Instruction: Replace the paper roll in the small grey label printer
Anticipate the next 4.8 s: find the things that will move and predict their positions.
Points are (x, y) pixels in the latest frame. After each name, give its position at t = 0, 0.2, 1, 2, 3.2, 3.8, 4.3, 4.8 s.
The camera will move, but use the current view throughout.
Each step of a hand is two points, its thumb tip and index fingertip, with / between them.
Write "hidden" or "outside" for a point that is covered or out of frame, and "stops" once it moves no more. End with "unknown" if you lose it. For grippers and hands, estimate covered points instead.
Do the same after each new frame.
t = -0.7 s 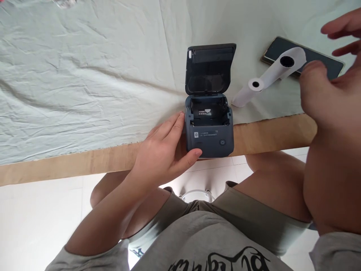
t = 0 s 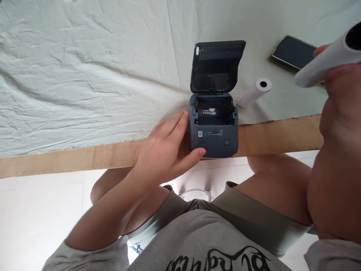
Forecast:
thin white paper roll with wide black core: hidden hidden (218, 104) (209, 111) hidden hidden hidden hidden
left hand: (199, 147)/(189, 111) (199, 147)/(191, 111) (202, 135)/(190, 100) (210, 161)/(191, 103) (207, 157)/(205, 111) (206, 159)/(196, 101) (208, 158)/(193, 109) (204, 156)/(196, 111)

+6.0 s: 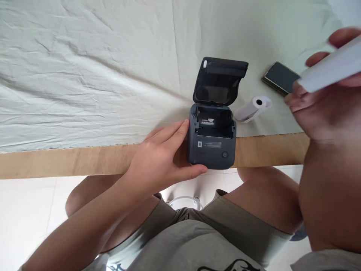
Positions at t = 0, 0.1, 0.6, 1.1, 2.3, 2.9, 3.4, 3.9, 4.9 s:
thin white paper roll with wide black core: (333, 66) (319, 76) (281, 89) (280, 93) stops
white paper roll with narrow black core: (252, 108) (252, 108) (252, 108) (252, 108) (250, 110) (214, 113) (213, 130) (216, 132) (216, 132)
left hand: (201, 160)/(193, 121) (200, 160)/(191, 120) (200, 160)/(190, 120) (199, 160)/(193, 120) (202, 162)/(193, 120) (204, 162)/(191, 120) (204, 154)/(188, 117) (199, 143)/(190, 115) (205, 161)/(198, 117)
right hand: (311, 72)/(289, 64) (292, 81)/(287, 77) (256, 101)/(273, 88) (258, 104)/(270, 81) (243, 124)/(258, 106) (223, 113)/(218, 115) (218, 141)/(222, 151) (243, 122)/(243, 95) (222, 126)/(215, 103)

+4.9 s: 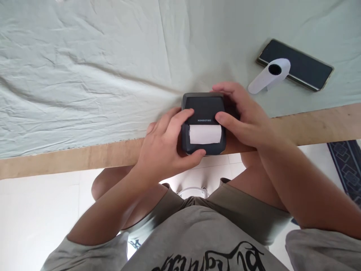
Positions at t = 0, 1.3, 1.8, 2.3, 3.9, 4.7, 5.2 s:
thin white paper roll with wide black core: (269, 76) (269, 76) (269, 76) (269, 76) hidden (202, 117) (206, 122)
white paper roll with narrow black core: (205, 121) (205, 121) (203, 114) hidden (232, 89) stops
left hand: (199, 149)/(190, 108) (196, 146)/(180, 110) (195, 146)/(181, 112) (201, 151)/(182, 113) (194, 143)/(179, 113) (190, 141)/(181, 111) (195, 132)/(183, 104)
right hand: (211, 114)/(205, 92) (216, 99)/(225, 80) (201, 115)/(202, 108) unknown

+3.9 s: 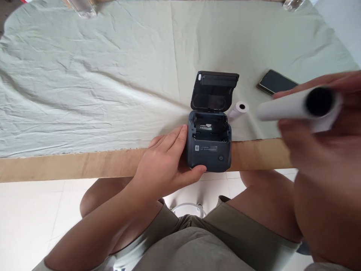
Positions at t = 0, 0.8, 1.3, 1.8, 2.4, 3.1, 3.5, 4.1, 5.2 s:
left hand: (200, 159)/(186, 127) (196, 156)/(188, 126) (201, 147)/(189, 119) (201, 148)/(188, 120) (205, 169)/(202, 127) (204, 172)/(192, 124) (204, 166)/(190, 127) (204, 168)/(187, 128) (202, 163)/(190, 134)

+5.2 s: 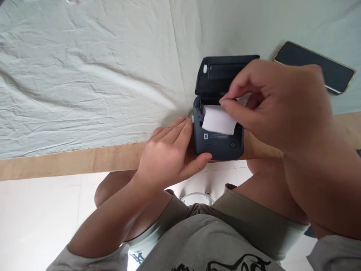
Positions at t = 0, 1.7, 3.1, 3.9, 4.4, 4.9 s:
thin white paper roll with wide black core: (219, 119) (338, 58) (292, 73) stops
white paper roll with narrow black core: (251, 91) (251, 91) (252, 96) (254, 95) (226, 103) (216, 114)
left hand: (210, 152)/(196, 123) (210, 151)/(194, 126) (207, 147)/(195, 128) (208, 148)/(197, 130) (208, 149)/(195, 129) (204, 146)/(194, 119)
right hand: (227, 100)/(235, 102) (331, 46)/(332, 65) (240, 111)/(241, 86) (240, 105)/(243, 88) (220, 108)/(223, 104) (223, 111)/(223, 120)

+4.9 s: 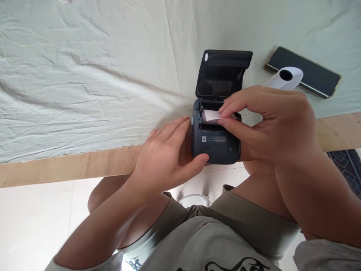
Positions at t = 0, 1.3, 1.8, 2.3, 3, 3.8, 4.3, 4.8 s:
white paper roll with narrow black core: (214, 117) hidden hidden hidden hidden (221, 125) (216, 121) (231, 112)
left hand: (202, 148)/(192, 121) (208, 140)/(214, 122) (210, 161)/(197, 106) (209, 163)/(197, 115) (206, 156)/(201, 116) (207, 153)/(196, 118) (207, 153)/(196, 118) (206, 150)/(193, 119)
right hand: (221, 114)/(221, 123) (223, 117)/(218, 103) (227, 115)/(217, 101) (235, 117)/(229, 95) (234, 114)/(229, 97) (230, 102)/(230, 97) (210, 125)/(218, 120) unknown

